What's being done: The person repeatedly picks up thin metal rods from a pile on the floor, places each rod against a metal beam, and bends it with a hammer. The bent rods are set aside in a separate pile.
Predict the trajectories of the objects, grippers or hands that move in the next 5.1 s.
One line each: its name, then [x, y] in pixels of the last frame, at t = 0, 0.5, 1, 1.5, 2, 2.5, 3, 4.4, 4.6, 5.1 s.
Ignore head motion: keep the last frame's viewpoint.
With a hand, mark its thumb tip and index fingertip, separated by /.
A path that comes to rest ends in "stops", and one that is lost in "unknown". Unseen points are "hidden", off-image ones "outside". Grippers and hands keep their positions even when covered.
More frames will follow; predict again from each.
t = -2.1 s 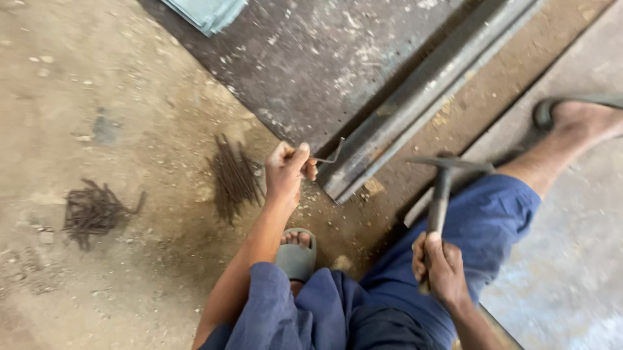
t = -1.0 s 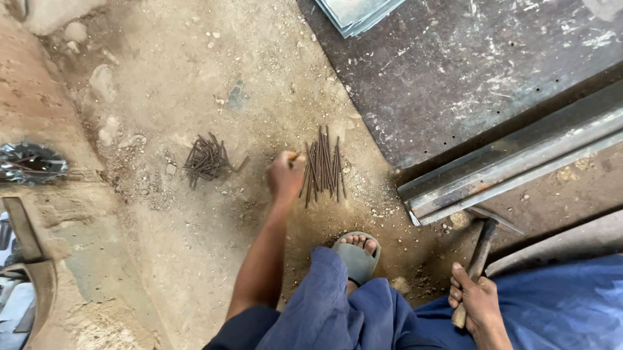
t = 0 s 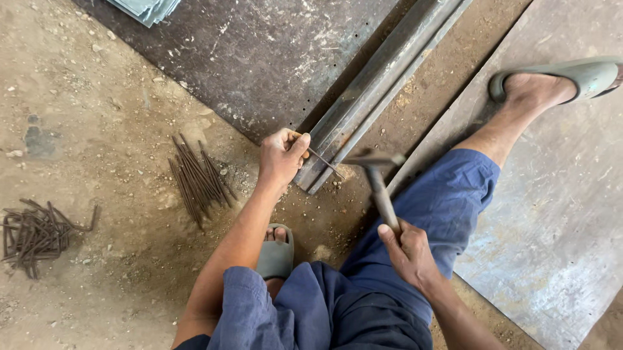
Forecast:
hammer with wooden handle: [384, 199] [362, 184] [401, 207] [362, 180] [379, 195] [366, 186] [387, 190] [363, 197] [366, 198] [382, 190]
thin metal rod: [317, 157] [315, 155] [320, 159] [319, 159] [318, 159] [318, 158] [272, 144] hidden hidden hidden
thin metal rod: hidden hidden hidden hidden hidden hidden hidden [205, 160] [283, 156] [321, 155]
left hand: [308, 137]/[305, 143] [308, 137]/[303, 146] [309, 138]/[299, 148] [311, 139]/[301, 149] [312, 138]/[302, 147] [315, 141]/[303, 148] [247, 132]/[246, 146] [182, 158]/[175, 149] [264, 145]/[264, 136] [309, 143]/[303, 149]
right hand: [381, 228]/[389, 240] [380, 220]/[390, 227] [393, 219]/[399, 227] [382, 216]/[395, 225] [386, 220]/[393, 224] [387, 207]/[394, 214] [375, 212]/[379, 230] [349, 212]/[354, 226] [353, 216]/[359, 231] [390, 224]/[396, 244]

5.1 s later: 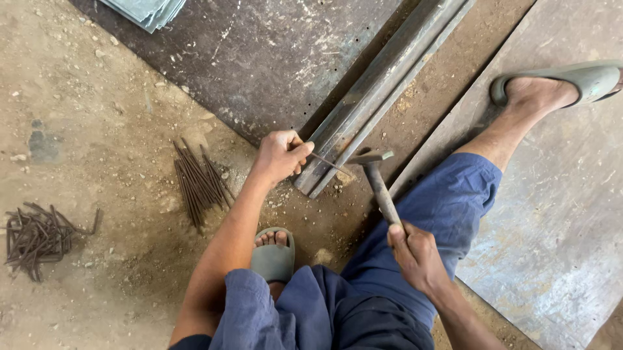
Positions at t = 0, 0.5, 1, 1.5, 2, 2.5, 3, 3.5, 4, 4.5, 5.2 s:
hammer with wooden handle: [383, 194] [363, 187] [405, 209] [361, 181] [384, 197] [371, 186] [386, 192] [363, 193] [367, 194] [364, 194] [365, 188]
thin metal rod: [322, 159] [322, 158] [326, 161] [319, 156] [325, 162] [324, 161] [255, 145] hidden hidden hidden hidden
thin metal rod: hidden hidden hidden hidden hidden hidden hidden hidden hidden [194, 146] [318, 161]
left hand: [310, 147]/[303, 154] [314, 148]/[306, 153] [317, 148]/[305, 152] [317, 146]/[307, 150] [318, 149]/[307, 153] [318, 149]/[306, 151] [237, 142]/[237, 159] [33, 217]/[50, 227] [181, 168]/[173, 169] [194, 141]/[189, 132] [307, 146]/[303, 149]
right hand: [391, 229]/[397, 248] [384, 224]/[396, 237] [393, 222]/[396, 227] [387, 218]/[398, 228] [385, 219]/[396, 230] [389, 213]/[396, 223] [372, 213]/[375, 232] [350, 210]/[354, 217] [356, 212]/[361, 222] [350, 209]/[354, 221] [384, 223]/[392, 238]

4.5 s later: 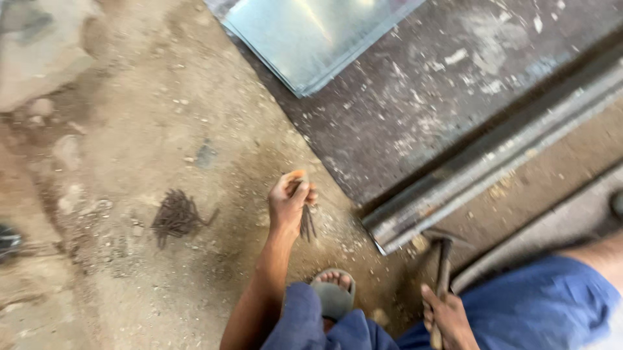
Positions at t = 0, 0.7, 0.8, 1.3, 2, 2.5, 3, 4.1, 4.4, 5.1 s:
hammer with wooden handle: [442, 276] [446, 266] [451, 273] [441, 263] [446, 256] [442, 264] [488, 267] [449, 275] [448, 275] [464, 286]
thin metal rod: [304, 187] [402, 227] [402, 228] [402, 226] [405, 228] [404, 229] [387, 218] hidden hidden hidden
left hand: [306, 183]/[304, 175] [395, 210]/[391, 212] [395, 209]/[390, 212] [396, 209]/[389, 212] [397, 211]/[390, 213] [399, 212]/[390, 217] [371, 201]/[369, 209] [273, 207]/[269, 206] [285, 203]/[279, 201] [386, 203]/[386, 202]
right hand: [423, 287]/[425, 301] [461, 308]/[468, 330] [465, 309]/[465, 320] [458, 311]/[466, 321] [464, 304]/[473, 318] [455, 306]/[468, 320] [478, 298]/[471, 327] [430, 290]/[434, 301] [428, 288]/[431, 300] [444, 302]/[447, 327]

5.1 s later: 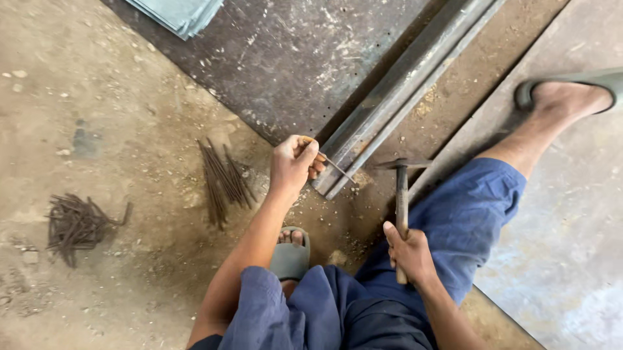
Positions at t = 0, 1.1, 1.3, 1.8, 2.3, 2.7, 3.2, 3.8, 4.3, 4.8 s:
hammer with wooden handle: [402, 204] [382, 184] [403, 201] [388, 192] [377, 186] [412, 181] [384, 190] [387, 198] [385, 200] [411, 203]
thin metal rod: [332, 163] [340, 164] [340, 164] [339, 163] [336, 162] [321, 163] [109, 201] stops
thin metal rod: hidden hidden hidden hidden hidden hidden hidden hidden [197, 166] [340, 163]
left hand: [315, 144]/[315, 143] [327, 146]/[322, 151] [329, 145]/[321, 151] [330, 144]/[324, 151] [332, 146]/[324, 153] [307, 150]/[302, 159] [67, 206]/[73, 215] [225, 168]/[211, 172] [205, 159]/[198, 154] [328, 146]/[323, 148]
right hand: [387, 224]/[392, 245] [406, 224]/[414, 234] [406, 230]/[411, 234] [404, 224]/[411, 229] [397, 222]/[415, 234] [413, 216]/[410, 240] [368, 210]/[374, 217] [376, 213]/[380, 221] [372, 212]/[377, 224] [406, 232]/[408, 250]

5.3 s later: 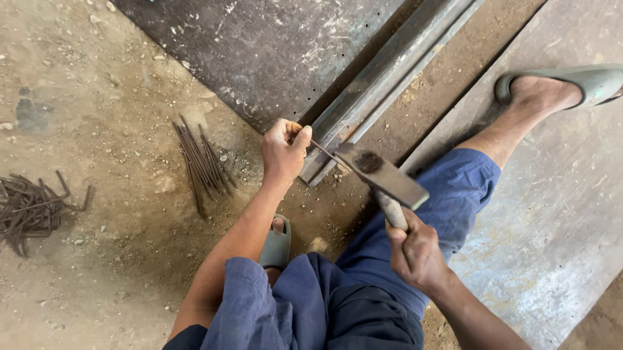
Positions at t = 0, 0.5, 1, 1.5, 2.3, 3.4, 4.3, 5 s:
hammer with wooden handle: [388, 199] [372, 175] [366, 177] [389, 189] [387, 189] [358, 191] [399, 195] [373, 192]
thin metal rod: [322, 149] [323, 147] [322, 147] [326, 152] [286, 132] hidden hidden hidden
thin metal rod: hidden hidden hidden hidden hidden hidden [299, 122] [253, 131]
left hand: [308, 130]/[302, 133] [310, 127]/[301, 133] [314, 125]/[304, 132] [318, 130]/[306, 135] [261, 118]/[255, 128] [192, 157]/[180, 160] [305, 133]/[297, 112] [308, 135]/[304, 139]
right hand: [387, 220]/[389, 228] [391, 214]/[395, 220] [382, 214]/[395, 223] [397, 209]/[401, 214] [373, 211]/[377, 233] [346, 210]/[350, 222] [380, 226]/[386, 245] [391, 217]/[390, 223]

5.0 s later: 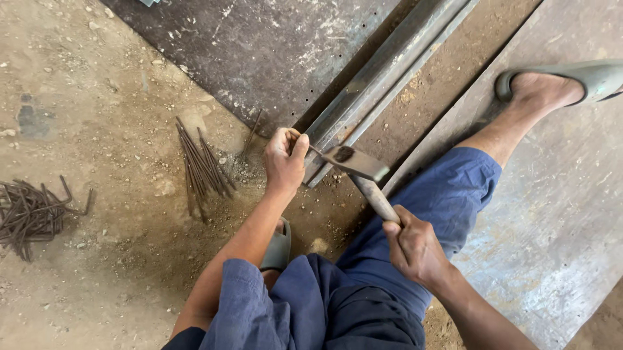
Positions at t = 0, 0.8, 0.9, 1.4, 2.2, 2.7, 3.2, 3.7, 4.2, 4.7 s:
hammer with wooden handle: [372, 192] [364, 171] [395, 187] [358, 172] [362, 185] [365, 163] [365, 164] [368, 164] [367, 168] [370, 169]
thin metal rod: [318, 152] [320, 152] [321, 152] [318, 150] [321, 156] [251, 128] hidden hidden hidden hidden
thin metal rod: [252, 132] [252, 132] [252, 132] [252, 132] [252, 132] [252, 132] [252, 132] [244, 116] [286, 124] [256, 122]
left hand: [307, 136]/[302, 141] [309, 135]/[302, 139] [309, 137]/[302, 141] [310, 138]/[304, 142] [311, 137]/[304, 144] [227, 118]/[228, 122] outside [263, 127]/[250, 112] [285, 128]/[285, 113] [265, 119]/[261, 116]
right hand: [389, 218]/[389, 224] [378, 213]/[392, 224] [396, 214]/[396, 217] [381, 211]/[393, 218] [380, 211]/[391, 223] [376, 192]/[383, 210] [373, 194]/[374, 215] [375, 195]/[378, 213] [377, 199]/[382, 220] [377, 199]/[379, 221]

